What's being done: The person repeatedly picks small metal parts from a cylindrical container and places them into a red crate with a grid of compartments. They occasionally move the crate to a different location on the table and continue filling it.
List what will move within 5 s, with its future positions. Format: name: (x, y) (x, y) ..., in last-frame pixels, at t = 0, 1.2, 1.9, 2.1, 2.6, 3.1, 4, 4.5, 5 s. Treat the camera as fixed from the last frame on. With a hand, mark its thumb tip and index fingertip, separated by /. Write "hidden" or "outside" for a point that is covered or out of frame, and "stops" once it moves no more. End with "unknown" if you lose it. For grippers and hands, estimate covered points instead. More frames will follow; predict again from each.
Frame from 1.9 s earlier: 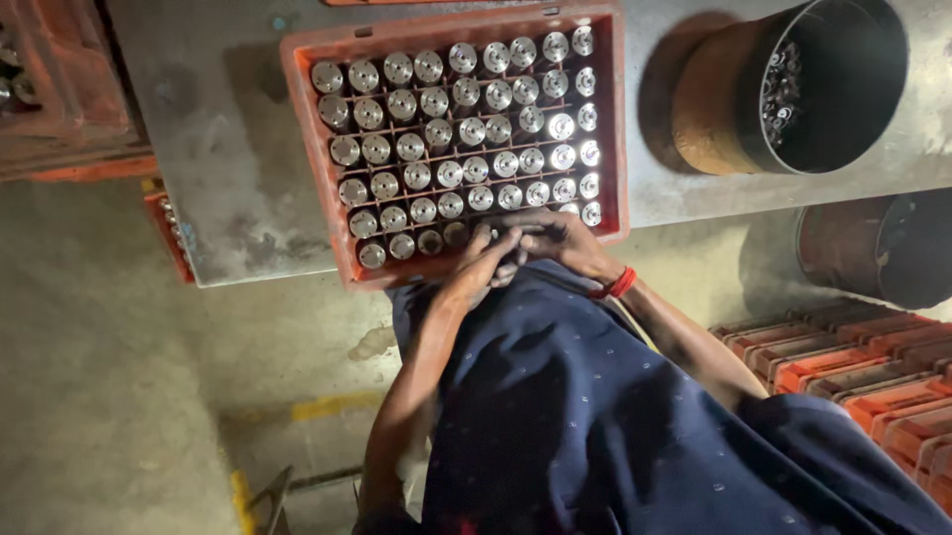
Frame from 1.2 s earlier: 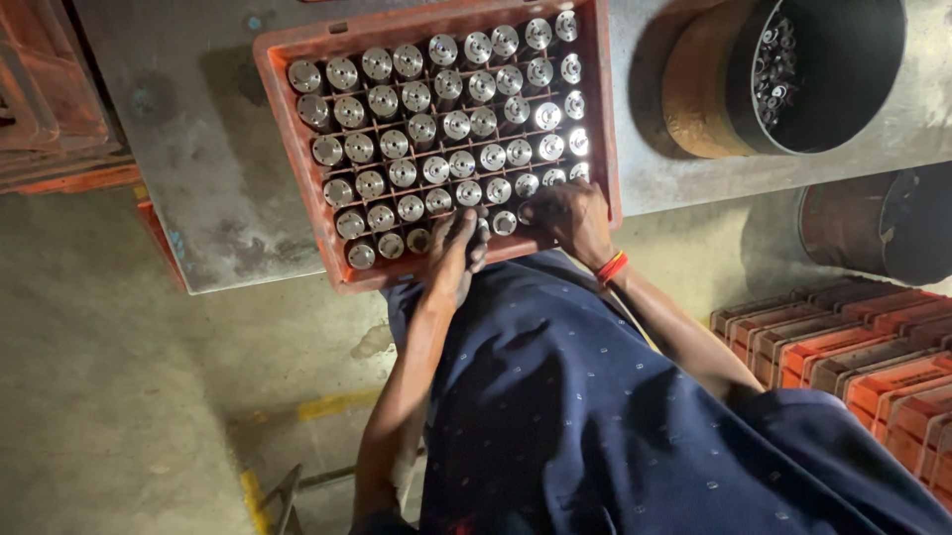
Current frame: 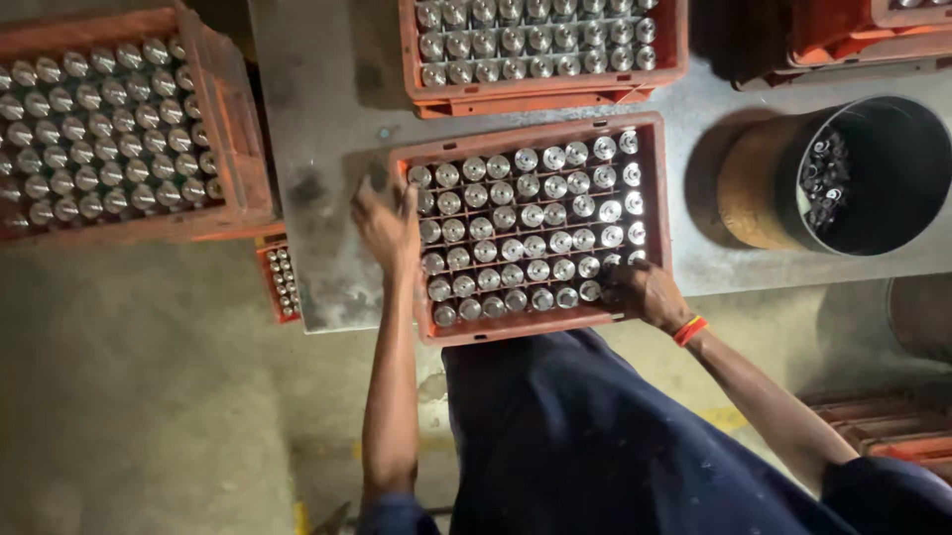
handful of small dark metal parts: hidden (782, 169) (790, 192) (617, 272) (501, 304) (460, 317) (483, 297) (469, 290) (476, 276)
left hand: (414, 187)/(365, 178) (355, 273)/(338, 278) (529, 304)/(523, 286) (584, 264)/(603, 252) (477, 293)/(488, 286) (437, 294)/(451, 279) (475, 272)/(472, 248) (450, 268)/(459, 250) (457, 251)/(467, 239)
right hand: (610, 300)/(605, 286) (770, 109)/(802, 96) (806, 157)/(786, 159) (609, 252)/(605, 244) (489, 275)/(485, 265) (482, 274)/(478, 266) (484, 273)/(472, 263) (472, 219)/(472, 208) (479, 241)/(473, 225)

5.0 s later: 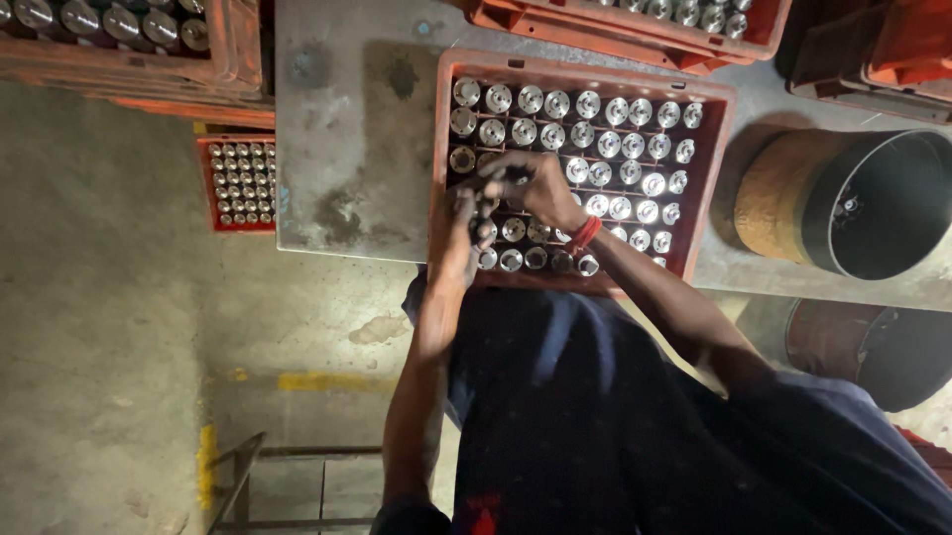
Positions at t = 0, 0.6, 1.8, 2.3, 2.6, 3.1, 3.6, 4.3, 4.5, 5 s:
handful of small dark metal parts: (480, 223) (476, 202) (470, 267) (505, 255) (482, 256) (528, 255) (505, 251) (545, 244) (517, 248) (545, 244)
left hand: (466, 191)/(478, 180) (467, 180)/(467, 161) (455, 242)/(465, 243) (503, 231)/(499, 222) (478, 228)/(488, 232) (530, 231)/(536, 223) (499, 220)/(513, 226) (549, 228)/(549, 215) (508, 227)/(518, 221) (544, 222)/(531, 214)
right hand: (492, 185)/(487, 167) (490, 153)/(487, 145) (518, 238)/(516, 226) (517, 255)/(512, 227) (536, 226)/(535, 220) (551, 239)/(544, 223) (542, 219)/(545, 212) (558, 238)/(551, 229) (578, 230)/(579, 220) (575, 240)/(569, 213)

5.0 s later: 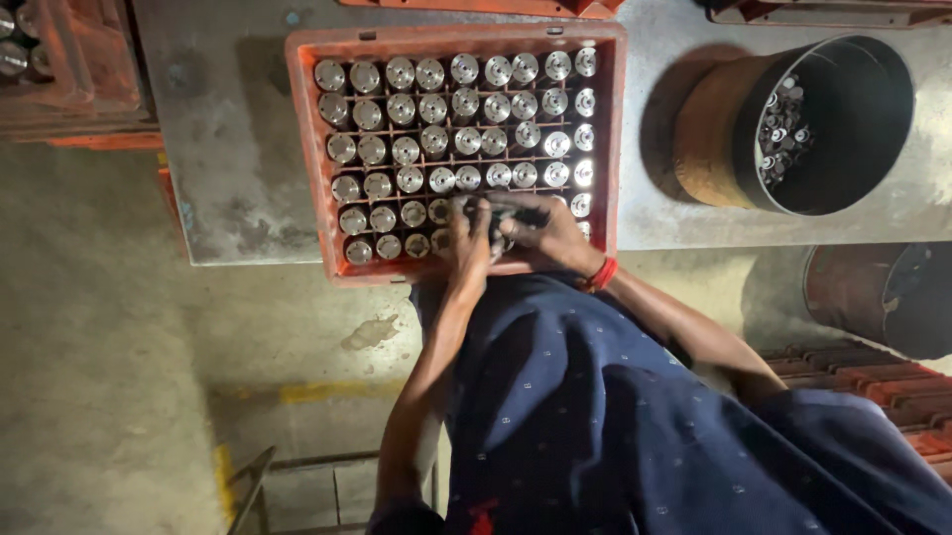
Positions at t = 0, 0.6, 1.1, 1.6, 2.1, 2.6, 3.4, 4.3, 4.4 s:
handful of small dark metal parts: (488, 226) (440, 239) (436, 235) (436, 238) (440, 238) hidden hidden hidden hidden
handful of small dark metal parts: hidden hidden hidden hidden hidden (745, 115) (797, 121) (495, 233) (486, 233)
left hand: (481, 204)/(471, 197) (441, 216)/(450, 211) (434, 211)/(440, 209) (434, 215)/(440, 212) (435, 215)/(438, 212) (454, 228)/(459, 224) (435, 227)/(443, 224) (484, 199)/(497, 202) (484, 203)/(498, 205)
right hand: (504, 217)/(496, 190) (539, 216)/(540, 202) (523, 207)/(522, 189) (553, 192)/(549, 178) (552, 202)/(551, 185) (720, 74)/(741, 66) (817, 80)/(805, 75) (527, 211)/(533, 194) (563, 222)/(569, 213)

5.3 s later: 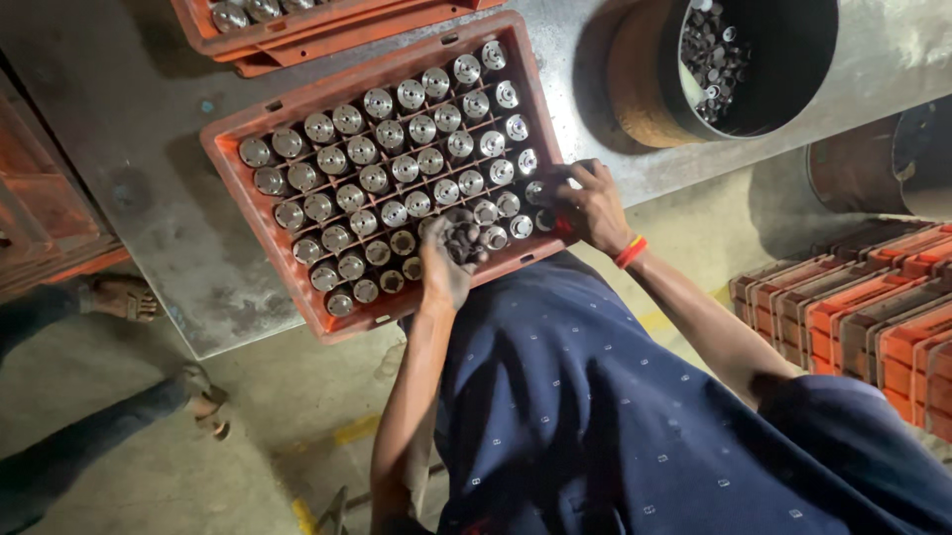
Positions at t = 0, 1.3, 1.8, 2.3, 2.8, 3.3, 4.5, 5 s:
handful of small dark metal parts: (460, 241) (380, 268) (376, 266) (388, 248) (371, 239) (375, 240) (420, 239) (399, 245)
left hand: (442, 219)/(464, 221) (367, 245)/(369, 221) (354, 242)/(365, 237) (371, 218)/(383, 217) (356, 215)/(361, 198) (353, 218)/(365, 207) (399, 219)/(405, 200) (374, 218)/(394, 206)
right hand: (553, 208)/(547, 192) (387, 211)/(386, 194) (384, 180)/(384, 173) (391, 189)/(391, 177) (374, 154)/(369, 144) (357, 114)/(356, 104) (419, 223)/(408, 213) (397, 158)/(401, 146)

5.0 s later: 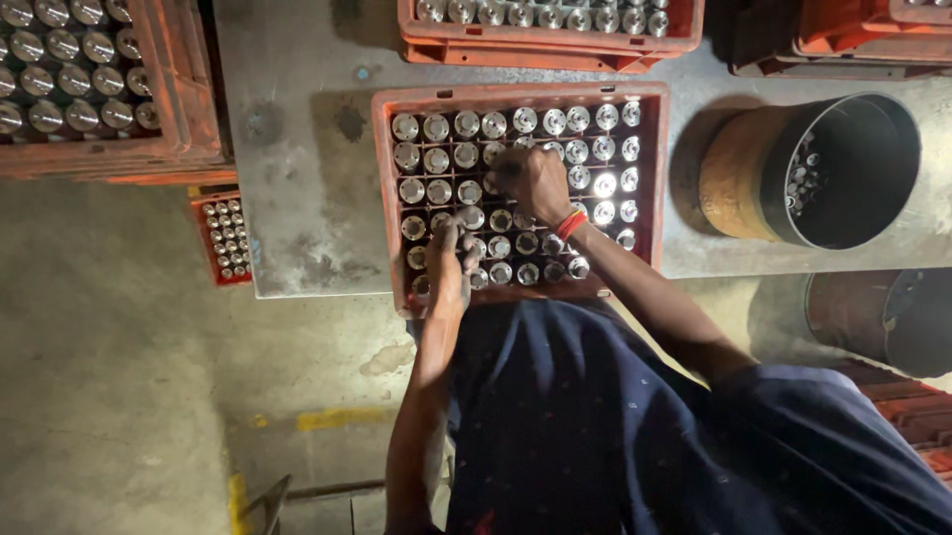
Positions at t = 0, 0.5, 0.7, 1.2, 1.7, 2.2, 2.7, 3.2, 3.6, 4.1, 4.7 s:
handful of small dark metal parts: (464, 250) (466, 232) (467, 233) (472, 216) (443, 218) hidden hidden hidden hidden hidden hidden
handful of small dark metal parts: hidden hidden hidden hidden hidden hidden hidden hidden (766, 156) (775, 162) (668, 202)
left hand: (451, 218)/(470, 214) (448, 204)/(465, 208) (453, 207)/(463, 206) (472, 195)/(474, 176) (376, 206)/(430, 157) (432, 201)/(482, 183) (405, 232)/(449, 188) (429, 256)/(459, 202) (460, 259)/(484, 212) (449, 281)/(477, 242) (521, 227)/(538, 222)
right hand: (492, 172)/(497, 162) (503, 165)/(510, 151) (496, 153)/(499, 145) (492, 171)/(495, 158) (492, 113)/(494, 105) (495, 229)/(487, 210) (514, 210)/(514, 200) (734, 182)/(741, 140) (742, 112)/(769, 94) (802, 104)/(778, 119) (675, 174)/(661, 184)

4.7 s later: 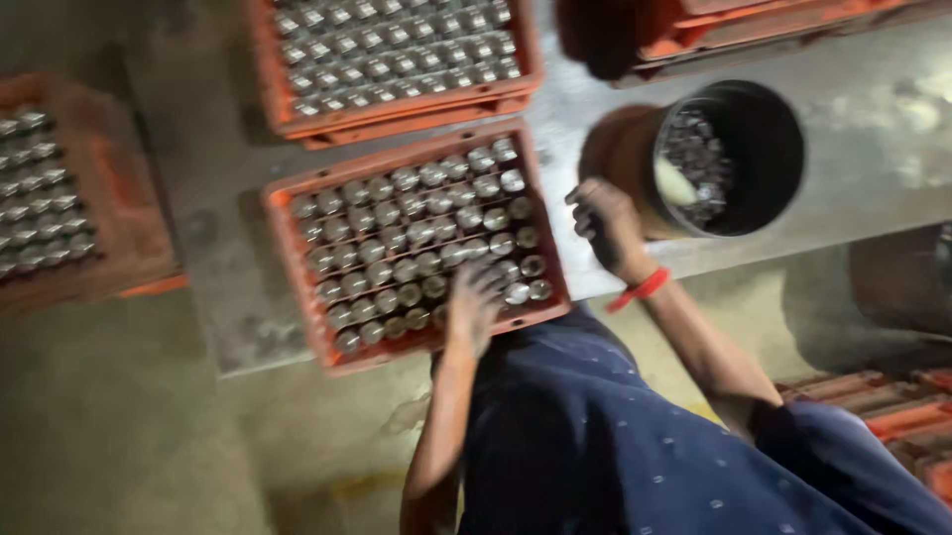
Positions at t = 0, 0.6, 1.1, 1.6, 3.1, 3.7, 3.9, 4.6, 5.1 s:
handful of small dark metal parts: (586, 218) (429, 292) (442, 285) (419, 279) (439, 306) (457, 295) (445, 290) (452, 276) (434, 283)
left hand: (465, 268)/(486, 260) (407, 265)/(423, 266) (435, 262)/(445, 268) (401, 257)/(417, 263) (420, 279)/(438, 279) (457, 269)/(464, 266) (422, 270)/(444, 264) (435, 255)/(449, 254) (418, 258)/(429, 257)
right hand: (584, 191)/(575, 203) (460, 232)/(461, 223) (444, 251)/(441, 242) (436, 199)/(441, 190) (495, 253)/(498, 245) (466, 280)/(454, 264) (479, 235)/(480, 225) (466, 240)/(467, 234) (454, 184)/(461, 184)

